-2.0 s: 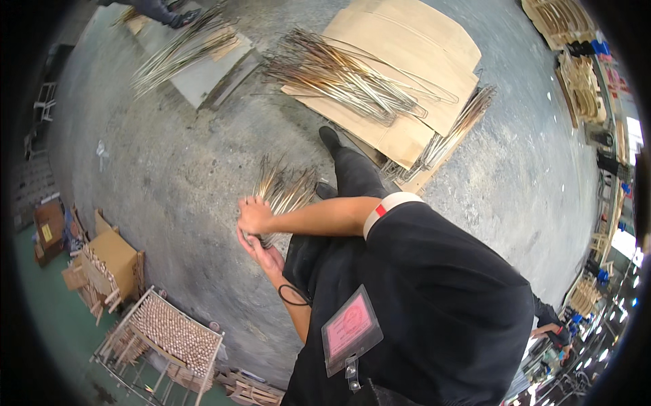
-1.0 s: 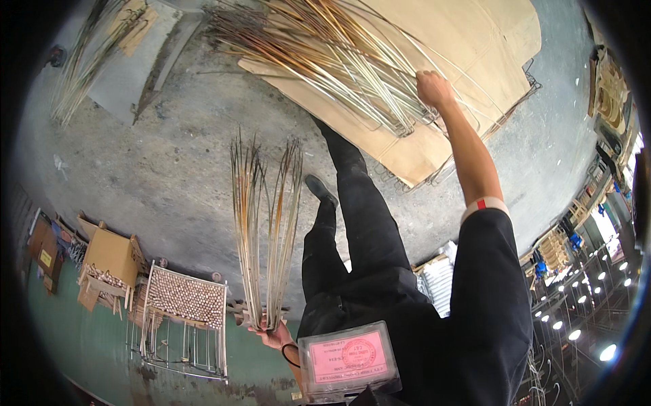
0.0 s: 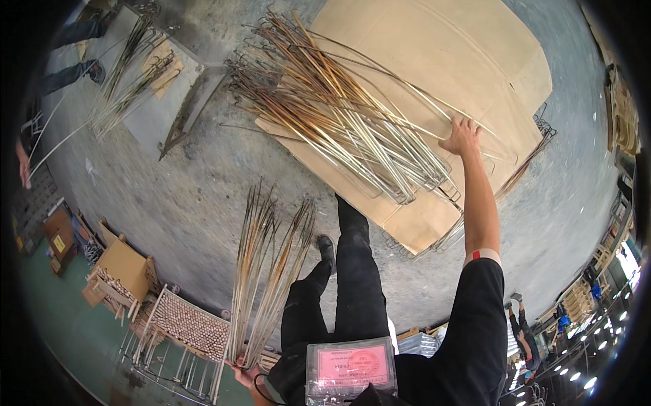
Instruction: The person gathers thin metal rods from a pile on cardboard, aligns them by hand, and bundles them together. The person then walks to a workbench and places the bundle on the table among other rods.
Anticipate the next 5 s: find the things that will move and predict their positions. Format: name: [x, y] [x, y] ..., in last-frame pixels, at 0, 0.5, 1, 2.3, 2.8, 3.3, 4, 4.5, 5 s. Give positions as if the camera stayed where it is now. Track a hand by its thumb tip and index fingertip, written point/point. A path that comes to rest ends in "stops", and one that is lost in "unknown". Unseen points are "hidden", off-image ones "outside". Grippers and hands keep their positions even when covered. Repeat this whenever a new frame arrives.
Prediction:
bundle of thin metal rods: [264, 279] [264, 275] [264, 274] [261, 325] [271, 346] [275, 354] [263, 363] stops
few long bent metal rods: [422, 101] [427, 91] [413, 119] [349, 322] [305, 383] [283, 351] [272, 361] [273, 357] [268, 360]
left hand: [229, 364]/[223, 357] [226, 366]/[220, 359] [232, 365]/[226, 356] [242, 351]/[237, 348] [262, 362]/[259, 361] [269, 367]/[266, 365] [273, 368]/[267, 365] [272, 367]/[264, 361] [270, 370]/[261, 364]
right hand: [442, 147]/[456, 116] [449, 124]/[459, 93] [439, 153]/[448, 136] [331, 328]/[322, 317] [304, 390]/[306, 389] [300, 362]/[307, 359] [281, 367]/[273, 366] [273, 369]/[275, 360] [270, 372]/[278, 364]

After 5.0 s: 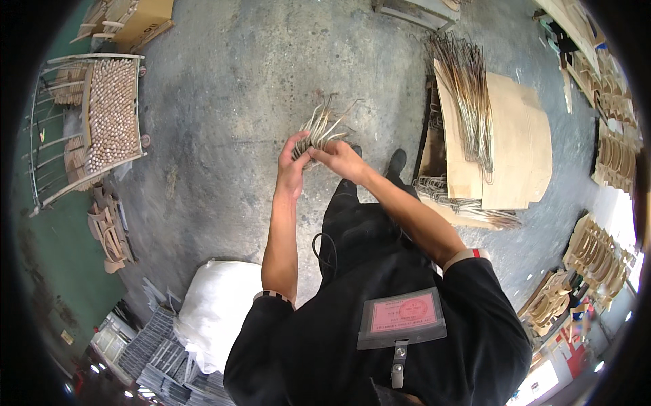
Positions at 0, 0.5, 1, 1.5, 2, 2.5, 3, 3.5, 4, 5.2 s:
bundle of thin metal rods: [318, 130] [318, 133] [314, 138] [304, 148] [307, 150] [309, 144] [321, 128] [306, 146] [293, 143] [280, 216]
few long bent metal rods: [334, 135] [342, 133] [350, 131] [337, 130] hidden hidden hidden hidden hidden hidden
left hand: [312, 150]/[308, 134] [318, 150]/[308, 137] [324, 149]/[310, 134] [305, 153]/[294, 144] [305, 156]/[296, 147] [303, 143]/[298, 138] [306, 141]/[299, 131] [308, 152]/[303, 143] [281, 161]/[283, 155] [448, 273]/[453, 263]
right hand: [312, 151]/[318, 158] [324, 155]/[332, 157] [351, 143]/[357, 149] [336, 143]/[332, 147] [315, 157]/[313, 155] [313, 145]/[312, 152] [312, 149]/[311, 145] [316, 161]/[313, 151] [305, 178]/[306, 172] [257, 205]/[256, 206]

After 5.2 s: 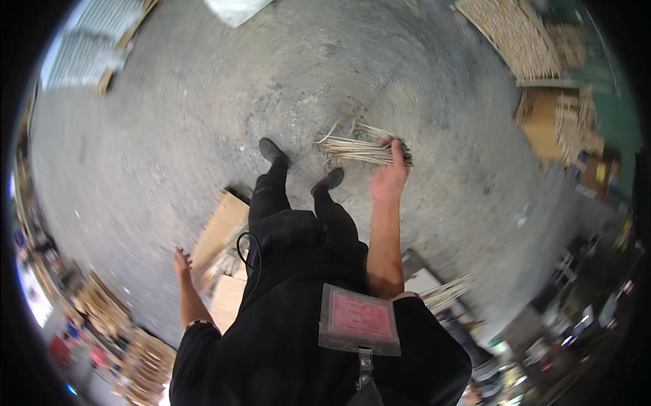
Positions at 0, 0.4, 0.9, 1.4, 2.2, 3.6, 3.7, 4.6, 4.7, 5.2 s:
bundle of thin metal rods: [364, 150] [308, 110] [289, 95] [285, 87] [126, 107] [39, 136] [39, 135] hidden hidden hidden
left hand: [179, 245]/[185, 248] [288, 32]/[302, 48] [307, 87]/[311, 94] [295, 82]/[284, 91] [121, 275]/[131, 269] [62, 225]/[65, 225] [65, 222]/[67, 221] [33, 162]/[35, 163] [34, 155]/[36, 156] unknown
right hand: [395, 144]/[392, 139] [342, 105]/[340, 102] [323, 97]/[322, 95] [295, 83]/[288, 81] [111, 51]/[113, 57] unknown

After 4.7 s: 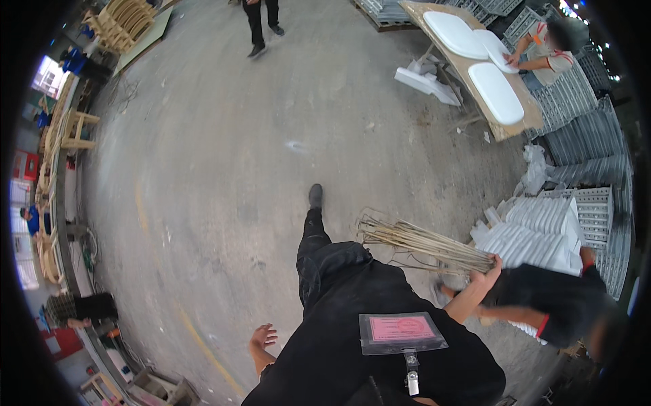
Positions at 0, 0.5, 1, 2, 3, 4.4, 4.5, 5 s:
bundle of thin metal rods: [425, 247] [408, 119] [387, 47] outside outside outside outside outside
left hand: [267, 325]/[269, 326] [265, 20]/[267, 24] [275, 31]/[276, 37] outside outside outside outside outside
right hand: [499, 256]/[494, 259] [471, 130]/[467, 131] [439, 46]/[435, 47] outside outside outside outside outside

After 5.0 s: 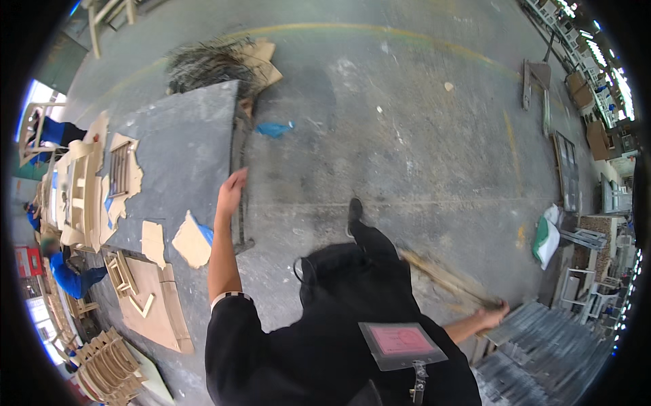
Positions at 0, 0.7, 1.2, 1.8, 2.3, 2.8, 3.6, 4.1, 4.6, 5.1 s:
bundle of thin metal rods: [451, 282] [434, 46] outside outside outside outside [124, 19] [103, 42] [85, 64] [71, 84]
left hand: [241, 184]/[244, 178] [279, 74]/[277, 78] [260, 43]/[259, 50] outside [199, 24]/[203, 28] [117, 49]/[116, 53] [100, 74]/[101, 77] [66, 98]/[66, 101] [71, 108]/[73, 109] [52, 132]/[53, 134]
right hand: [507, 304]/[503, 303] [485, 30]/[483, 33] outside outside outside outside [124, 7]/[125, 8] [104, 30]/[105, 30] [85, 53]/[85, 53] [71, 76]/[71, 76]

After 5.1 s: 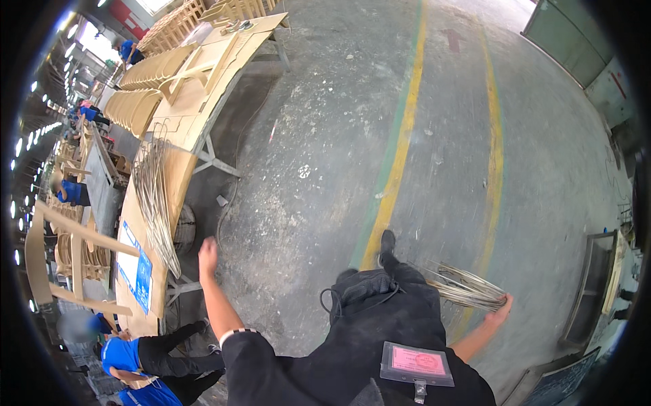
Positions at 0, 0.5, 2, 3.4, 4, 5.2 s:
bundle of thin metal rods: [468, 288] [454, 136] outside [276, 4] outside [279, 6]
left hand: [213, 242]/[211, 237] [281, 222]/[280, 227] [260, 27]/[260, 32] [291, 27]/[293, 32] [266, 3]/[264, 4] [275, 8]/[274, 10]
right hand: [509, 294]/[505, 299] [499, 124]/[496, 130] outside [266, 4]/[269, 12] [269, 2]/[269, 3] outside

